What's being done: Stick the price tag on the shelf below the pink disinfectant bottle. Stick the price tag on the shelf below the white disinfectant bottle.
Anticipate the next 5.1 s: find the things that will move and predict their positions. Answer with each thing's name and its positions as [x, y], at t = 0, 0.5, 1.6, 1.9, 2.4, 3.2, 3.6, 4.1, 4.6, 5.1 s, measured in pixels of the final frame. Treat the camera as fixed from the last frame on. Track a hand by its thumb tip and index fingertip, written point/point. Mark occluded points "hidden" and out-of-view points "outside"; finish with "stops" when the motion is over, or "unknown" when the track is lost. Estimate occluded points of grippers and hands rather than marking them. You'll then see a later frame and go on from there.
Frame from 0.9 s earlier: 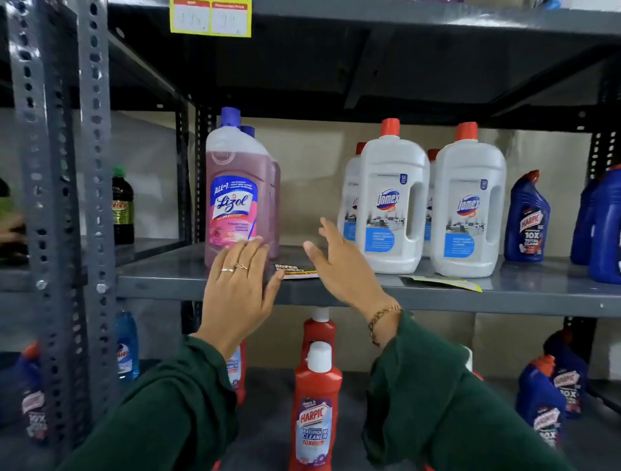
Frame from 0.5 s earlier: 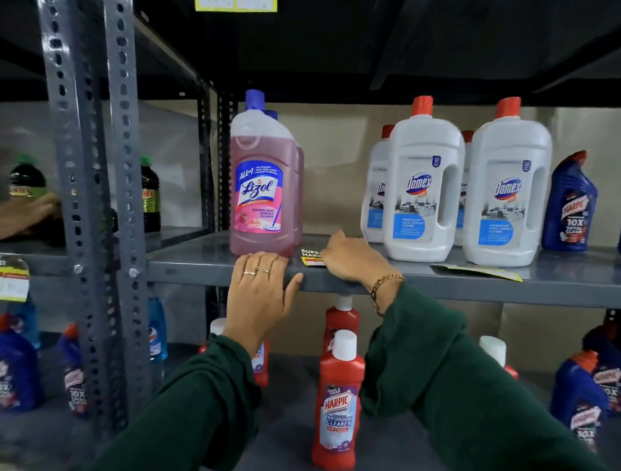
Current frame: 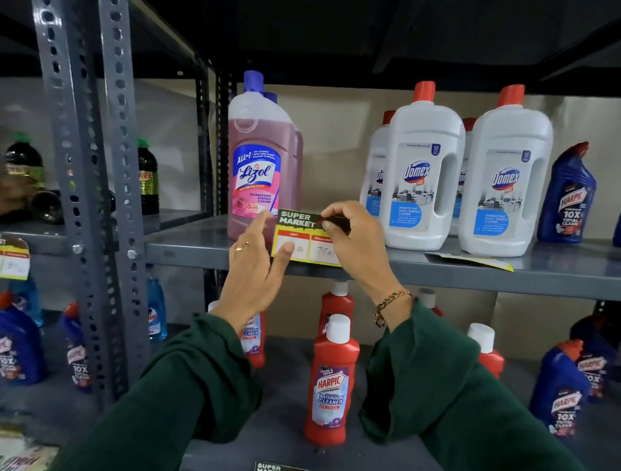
yellow price tag marked 150/75: [310, 239] [262, 280] [250, 279] stops
yellow price tag marked 200/150: [470, 261] [470, 261] [470, 261] [470, 261] [470, 261] [470, 261] [448, 259] [474, 282] [471, 306] [469, 293]
left hand: [291, 240]/[274, 217] [253, 255]/[252, 261] [246, 254]/[237, 259] [248, 251]/[244, 247] [239, 249]/[251, 242] [354, 251]/[363, 239] [423, 267]/[417, 273] [456, 262]/[452, 257] [464, 284]/[458, 284] [466, 270]/[453, 274]
right hand: [323, 225]/[320, 215] [279, 260]/[279, 258] [267, 255]/[275, 260] [265, 255]/[284, 254] [274, 256]/[292, 253] [412, 231]/[405, 219] [465, 256]/[463, 251] [492, 265]/[483, 249] [491, 283]/[491, 284] [495, 269]/[496, 276]

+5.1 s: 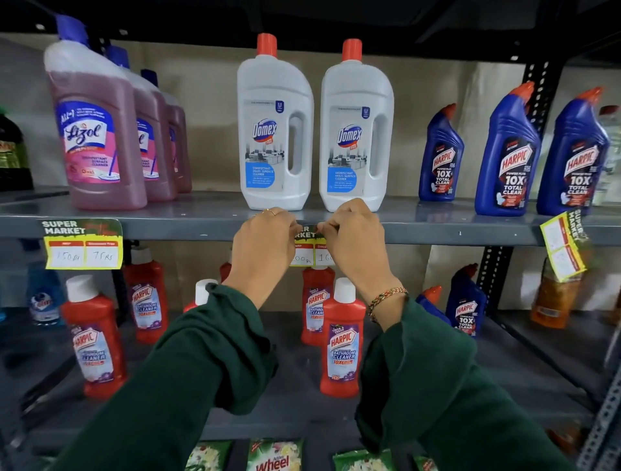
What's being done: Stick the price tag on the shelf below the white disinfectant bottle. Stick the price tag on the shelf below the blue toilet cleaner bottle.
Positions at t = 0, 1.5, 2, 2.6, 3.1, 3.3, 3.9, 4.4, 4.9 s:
yellow price tag marked 200/150: [312, 247] [316, 243] [292, 243] stops
yellow price tag marked 120/100: [565, 244] [565, 244] [565, 244] [566, 241] [570, 260] [567, 267] [571, 249] [565, 250] [559, 247]
left hand: [297, 223]/[289, 228] [274, 209]/[287, 179] [468, 211]/[464, 203] [523, 229]/[497, 233] [563, 241]/[550, 236] [559, 245]/[543, 243] [565, 224]/[547, 228] [574, 222]/[549, 226] [545, 222]/[536, 214]
right hand: [323, 220]/[330, 228] [356, 222]/[338, 212] [529, 226]/[507, 208] [592, 233]/[589, 231] [581, 239]/[577, 238] [573, 241]/[574, 242] [574, 224]/[589, 233] [572, 223]/[572, 219] [584, 222]/[571, 221]

